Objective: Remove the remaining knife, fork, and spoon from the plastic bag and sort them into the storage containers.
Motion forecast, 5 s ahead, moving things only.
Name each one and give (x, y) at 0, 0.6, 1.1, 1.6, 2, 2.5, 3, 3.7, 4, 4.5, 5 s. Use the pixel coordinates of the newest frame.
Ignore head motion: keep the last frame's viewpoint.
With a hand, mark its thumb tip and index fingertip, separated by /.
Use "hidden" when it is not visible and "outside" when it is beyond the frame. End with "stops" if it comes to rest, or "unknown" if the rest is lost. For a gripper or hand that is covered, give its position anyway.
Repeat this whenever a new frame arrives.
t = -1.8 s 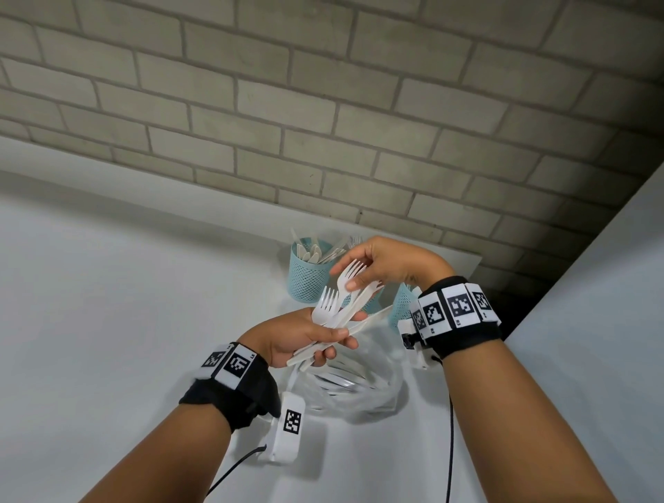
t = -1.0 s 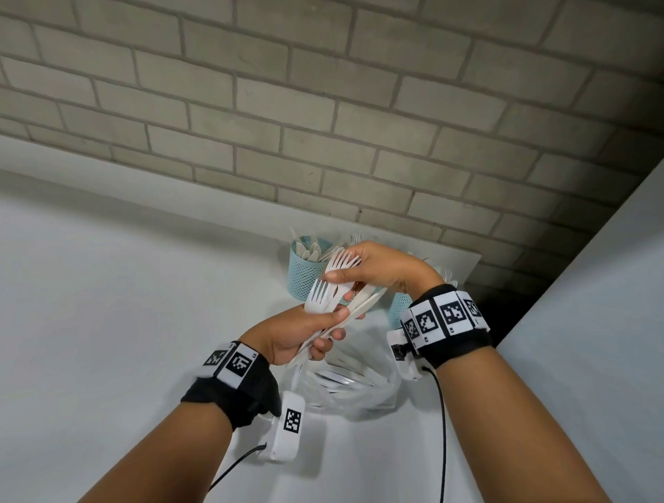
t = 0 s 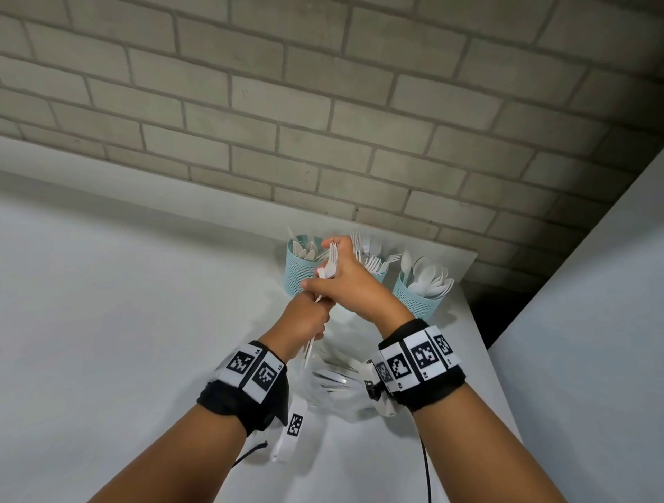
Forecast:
clear plastic bag: (342, 382) (342, 382) (342, 382) (342, 382) (342, 382) (342, 382) (342, 382) (330, 379) (332, 374) (320, 383) (320, 380)
bunch of white plastic forks: (328, 272) (346, 255) (426, 213) (375, 252) hidden hidden hidden hidden hidden hidden hidden
pair of white plastic knives: (312, 332) (319, 337) (321, 279) (316, 268) (321, 280) (325, 287) (336, 280) (309, 248) hidden hidden hidden
left hand: (331, 299)/(338, 297) (351, 306)/(343, 311) (317, 266)/(338, 281) (315, 260)/(327, 269) (325, 272)/(331, 277) (334, 283)/(336, 276) (331, 286)/(337, 302) (291, 331)/(316, 329) (310, 343)/(315, 313) (297, 346)/(320, 315) (305, 344)/(327, 312)
right hand: (304, 280)/(319, 246) (332, 243)/(334, 244) (430, 191)/(423, 194) (378, 224)/(391, 213) (359, 221)/(360, 214) (327, 260)/(324, 239) (332, 253)/(331, 241) (318, 233)/(311, 235) (331, 230)/(321, 232) (316, 358)/(318, 340) (313, 371)/(325, 363)

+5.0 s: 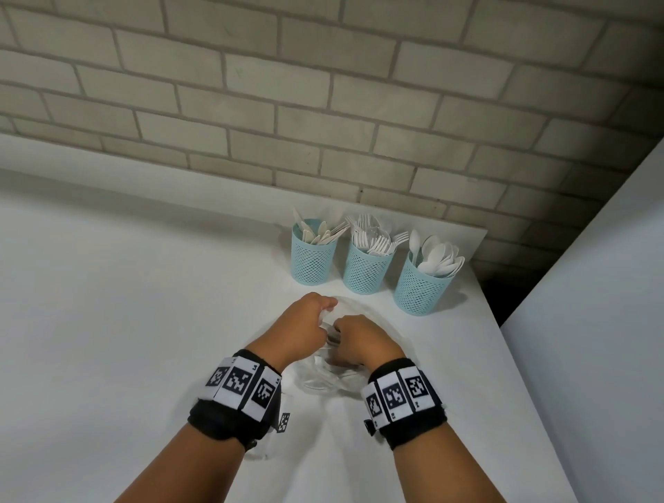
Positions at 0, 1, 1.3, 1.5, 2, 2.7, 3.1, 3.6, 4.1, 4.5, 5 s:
clear plastic bag: (332, 363) (323, 365) (323, 366) (333, 359) (350, 358) (350, 358) (350, 358) (350, 358) (350, 358) (345, 347) (338, 350)
pair of white plastic spoons: hidden hidden hidden hidden (380, 272) (361, 282) (383, 258) (432, 252) hidden hidden hidden
white plastic knife: hidden hidden hidden hidden (360, 300) (343, 285) (363, 258) (359, 254) (353, 245) (333, 216) hidden
left hand: (315, 328)/(336, 295) (308, 323)/(323, 293) (306, 324)/(324, 292) (309, 323)/(324, 291) (363, 295)/(372, 298) (348, 293)/(357, 296) (364, 263)/(380, 276) (355, 249)/(375, 267) (349, 238)/(367, 255) (329, 315)/(326, 308) (307, 328)/(322, 301)
right hand: (324, 355)/(337, 346) (318, 335)/(329, 335) (321, 336)/(336, 341) (339, 322)/(338, 327) (372, 252)/(348, 265) (359, 261)/(367, 240) (396, 221)/(394, 222) (446, 220)/(446, 222) (359, 199)/(354, 195) (355, 183)/(345, 177) (332, 274)/(323, 286)

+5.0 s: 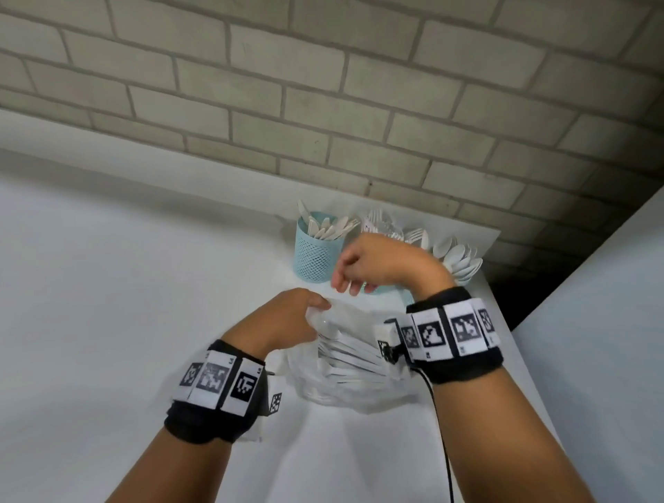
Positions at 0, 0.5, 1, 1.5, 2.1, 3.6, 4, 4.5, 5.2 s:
bunch of white plastic forks: hidden hidden hidden (380, 284) (370, 275) (383, 259) (402, 226) (382, 230) hidden
white plastic knife: hidden hidden hidden hidden hidden (351, 275) (347, 276) (341, 277) (356, 243)
white plastic spoon: hidden hidden hidden (360, 278) (353, 267) (335, 261) (333, 259) (326, 258) (313, 257)
left hand: (312, 331)/(329, 301) (314, 324)/(345, 299) (316, 323)/(343, 296) (353, 293)/(345, 266) (363, 297)/(374, 295) (342, 272)/(351, 281) (337, 274)/(351, 278) (328, 269)/(347, 279) (316, 271)/(334, 280)
right hand: (343, 273)/(333, 286) (330, 360)/(341, 341) (352, 336)/(348, 341) (362, 290)/(354, 284) (359, 266)/(342, 267) (414, 246)/(407, 231) (440, 199)/(432, 177) (387, 228)/(387, 208) (371, 215)/(385, 188)

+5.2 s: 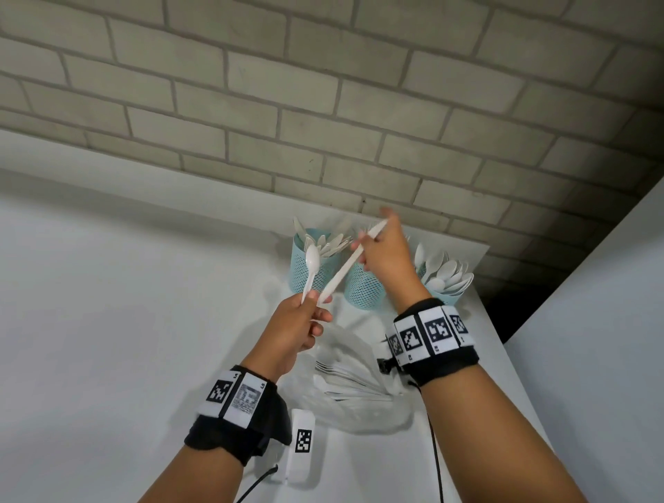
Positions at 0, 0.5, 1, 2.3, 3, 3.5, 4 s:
clear plastic bag: (353, 386) (353, 386) (353, 386) (364, 384) (340, 387) (333, 386) (334, 395)
white plastic knife: (352, 260) (330, 233) hidden hidden hidden hidden hidden
white plastic spoon: (310, 275) (311, 267) (314, 261) (432, 269) hidden hidden hidden
left hand: (314, 288)/(331, 297) (302, 281)/(328, 293) (308, 283)/(327, 284) (333, 358)/(335, 340) (305, 367)/(321, 329) (309, 363)/(325, 327) (308, 362)/(324, 327)
right hand: (366, 232)/(379, 207) (345, 216)/(337, 198) (333, 218)/(336, 201) (441, 261)/(444, 245) (333, 375)/(332, 358) (328, 372)/(333, 375) (328, 378)/(328, 369)

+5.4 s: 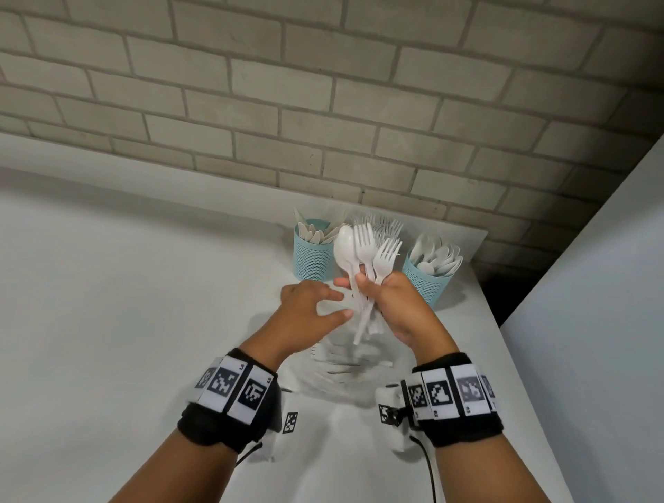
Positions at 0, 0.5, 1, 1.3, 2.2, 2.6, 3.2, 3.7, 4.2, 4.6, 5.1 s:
bunch of white plastic forks: (373, 275) (362, 269) (357, 273) (359, 270) (370, 228) (361, 179) (452, 155) (391, 195) (395, 199) (377, 223) (374, 226)
pair of white plastic spoons: (349, 264) (340, 254) (332, 264) (333, 259) (298, 239) (287, 221) (325, 215) (316, 224) (324, 230) stops
left hand: (352, 308)/(346, 293) (354, 276)/(365, 286) (350, 281)/(364, 281) (342, 279)/(355, 276) (306, 255)/(319, 261) (289, 229)/(305, 243) (322, 227)/(340, 241) (310, 236)/(330, 250) (318, 242)/(337, 256) stops
right hand: (353, 274)/(339, 274) (347, 257)/(329, 258) (344, 261)/(325, 264) (346, 258)/(329, 265) (368, 216)/(362, 215) (361, 173)/(360, 171) (452, 145)/(445, 154) (382, 184)/(381, 195) (396, 183)/(409, 174) (386, 198)/(381, 195) (412, 169)/(419, 162)

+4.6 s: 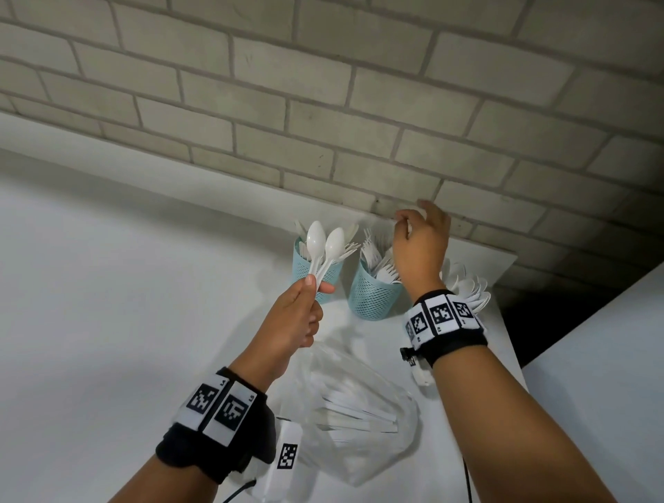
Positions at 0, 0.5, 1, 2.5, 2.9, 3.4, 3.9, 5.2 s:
clear plastic bag: (355, 413) (355, 413) (355, 413) (348, 415) (341, 418) (318, 423) (321, 428) (337, 445)
pair of white plastic spoons: (322, 259) (327, 263) (331, 270) (448, 289) hidden hidden hidden hidden
left hand: (313, 273)/(335, 290) (318, 277)/(341, 292) (321, 282)/(345, 290) (314, 378)/(321, 350) (308, 396)/(321, 336) (293, 411)/(319, 342) (293, 410)/(321, 342) (358, 350)/(369, 340)
right hand: (405, 217)/(399, 211) (440, 187)/(448, 176) (372, 249)/(376, 231) (461, 283)/(450, 285) (361, 363)/(342, 373) (321, 428)/(326, 401) (325, 403)/(332, 393) (365, 301)/(337, 302)

